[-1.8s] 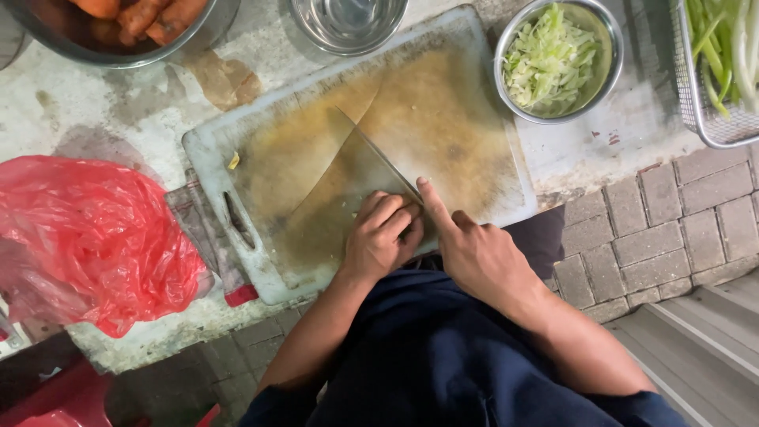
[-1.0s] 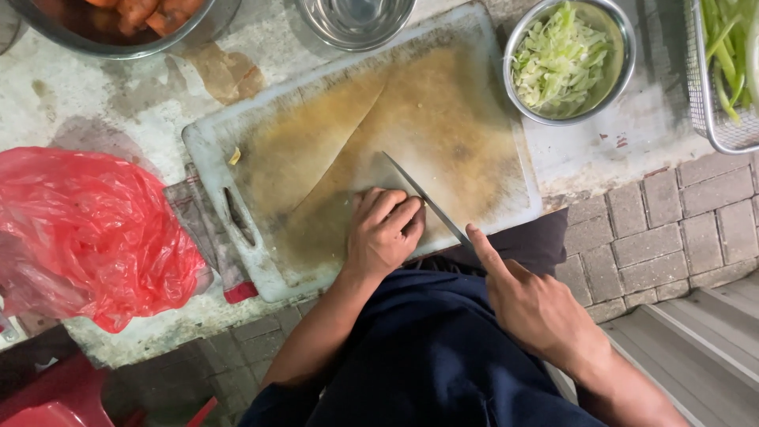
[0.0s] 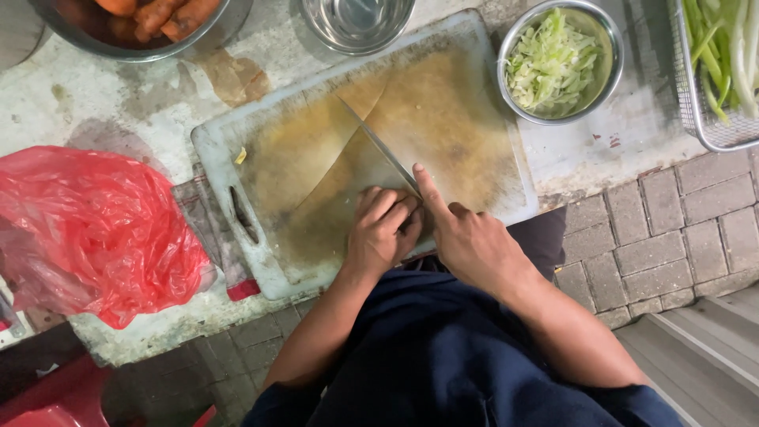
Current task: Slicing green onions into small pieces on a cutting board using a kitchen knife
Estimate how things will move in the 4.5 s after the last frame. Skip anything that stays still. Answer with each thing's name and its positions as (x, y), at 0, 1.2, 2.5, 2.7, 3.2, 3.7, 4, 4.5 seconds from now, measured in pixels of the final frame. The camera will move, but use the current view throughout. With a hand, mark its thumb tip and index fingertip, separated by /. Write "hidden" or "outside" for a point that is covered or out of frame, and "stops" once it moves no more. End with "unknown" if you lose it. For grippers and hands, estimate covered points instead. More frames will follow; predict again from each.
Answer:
black-handled kitchen knife: (398, 168) (426, 199) (448, 219) (438, 210) (397, 160) (436, 206) (447, 219) (413, 183)
right hand: (446, 223)/(420, 170) (470, 254)/(447, 202) (493, 277)/(467, 214) (478, 266)/(457, 205) (446, 218)/(420, 163) (478, 261)/(458, 204) (489, 279)/(467, 214) (458, 237)/(434, 182)

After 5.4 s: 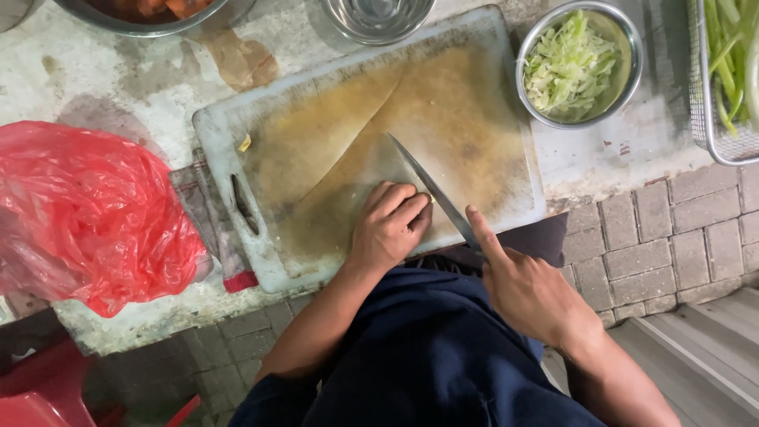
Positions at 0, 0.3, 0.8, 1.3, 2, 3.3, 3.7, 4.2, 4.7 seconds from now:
black-handled kitchen knife: (451, 212) (449, 211) (412, 163) (433, 187) (439, 200) (438, 199) (414, 168) (413, 157) (441, 203)
right hand: (492, 272)/(473, 213) (488, 272)/(471, 210) (457, 224)/(435, 165) (480, 243)/(452, 185) (484, 264)/(461, 202) (478, 257)/(458, 197) (459, 229)/(438, 171) (458, 211)/(434, 157) (485, 266)/(464, 204)

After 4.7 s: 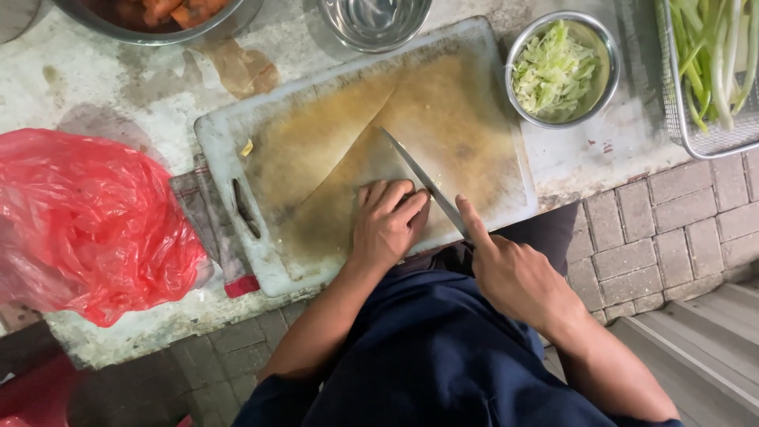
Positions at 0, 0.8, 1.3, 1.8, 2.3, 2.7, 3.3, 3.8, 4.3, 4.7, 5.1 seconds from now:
black-handled kitchen knife: (441, 202) (403, 148) (440, 196) (428, 186) (402, 148) (425, 177) (426, 184) (433, 188) (421, 175) (403, 150) (426, 177)
left hand: (427, 193)/(420, 206) (418, 213)/(423, 199) (422, 191)/(421, 202) (423, 192)/(423, 202) (414, 215)/(419, 198) (418, 196)/(421, 196) (419, 191)/(421, 202) (423, 192)/(423, 199) (423, 192)/(422, 200) (418, 204)/(424, 201) (422, 193)/(422, 197)
right hand: (486, 261)/(464, 202) (444, 201)/(425, 148) (484, 251)/(461, 192) (468, 241)/(450, 184) (442, 201)/(424, 147) (470, 229)/(445, 175) (468, 237)/(450, 181) (476, 240)/(455, 184) (462, 229)/(443, 173) (446, 200)/(425, 147) (471, 230)/(450, 175)

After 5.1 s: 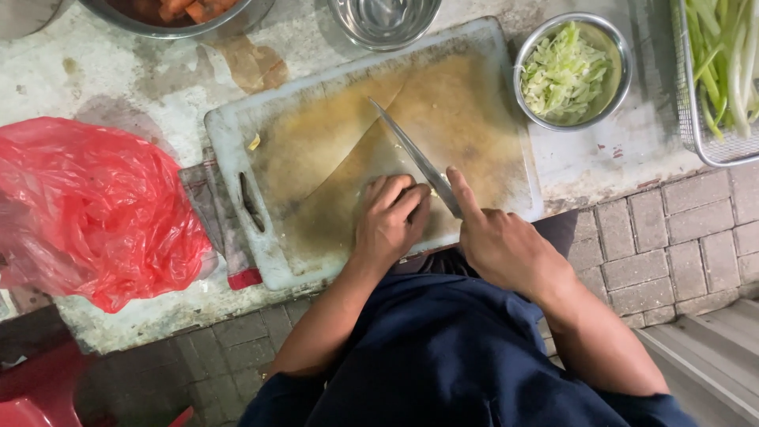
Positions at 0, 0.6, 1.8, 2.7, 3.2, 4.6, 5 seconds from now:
black-handled kitchen knife: (432, 176) (433, 183) (440, 194) (411, 151) (443, 200) (427, 174) (434, 192)
right hand: (475, 230)/(456, 174) (474, 237)/(456, 183) (478, 250)/(465, 193) (452, 207)/(436, 152) (485, 257)/(471, 198) (469, 228)/(450, 174) (474, 250)/(459, 193)

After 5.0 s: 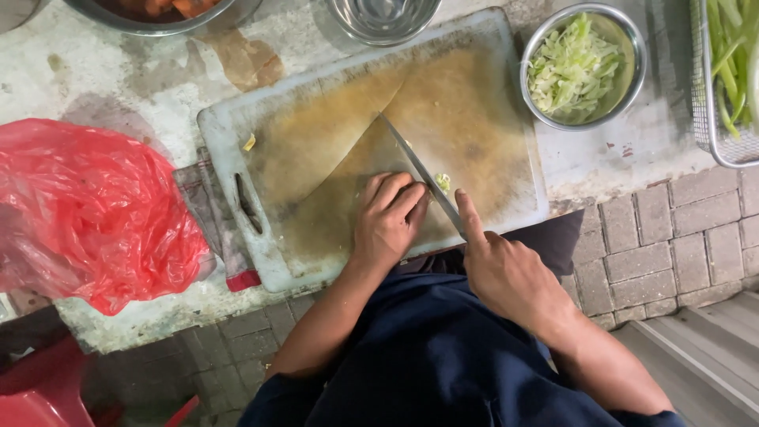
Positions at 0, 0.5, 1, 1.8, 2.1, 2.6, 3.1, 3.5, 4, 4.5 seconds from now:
black-handled kitchen knife: (438, 193) (413, 158) (425, 165) (432, 185) (414, 158) (421, 171) (451, 208) (432, 186) (412, 143) (433, 179)
left hand: (423, 186)/(425, 193) (420, 198)/(427, 196) (423, 192)/(423, 191) (421, 187)/(422, 190) (421, 193)/(426, 193) (423, 191)/(423, 191) (421, 188)/(423, 192) (423, 189)/(425, 192) (421, 200)/(421, 203) (419, 205)/(417, 187)
right hand: (479, 254)/(464, 195) (453, 211)/(438, 155) (466, 219)/(446, 163) (473, 243)/(458, 185) (454, 208)/(437, 155) (462, 229)/(446, 171) (496, 271)/(482, 210) (473, 246)/(460, 188) (451, 197)/(437, 144) (487, 232)/(496, 205)

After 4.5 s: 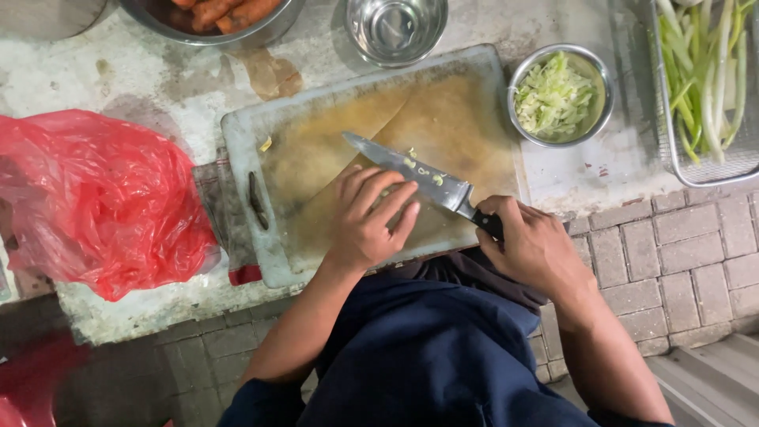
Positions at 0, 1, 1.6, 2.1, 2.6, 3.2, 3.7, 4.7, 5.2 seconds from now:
black-handled kitchen knife: (432, 184) (602, 174) (622, 172) (651, 226) (522, 260) (494, 257) (471, 249) (581, 208) (593, 209)
chopped green onion bits: (441, 187) (441, 187) (441, 187) (441, 187) (441, 187) (452, 198) (441, 193) (577, 94) hidden
left hand: (417, 202)/(417, 186) (603, 205)/(627, 164) (572, 151)/(595, 108) (534, 78)/(523, 79) (389, 151)/(406, 144) (427, 199)/(447, 185) (441, 203)/(437, 173) (575, 85)/(576, 73) (561, 86)/(533, 90)
right hand: (479, 234)/(488, 208) (619, 235)/(658, 217) (640, 246)/(681, 222) (703, 301)/(715, 275) (545, 314)/(540, 287) (520, 304)/(513, 276) (498, 294)/(489, 267) (582, 281)/(594, 228) (610, 284)/(606, 234)

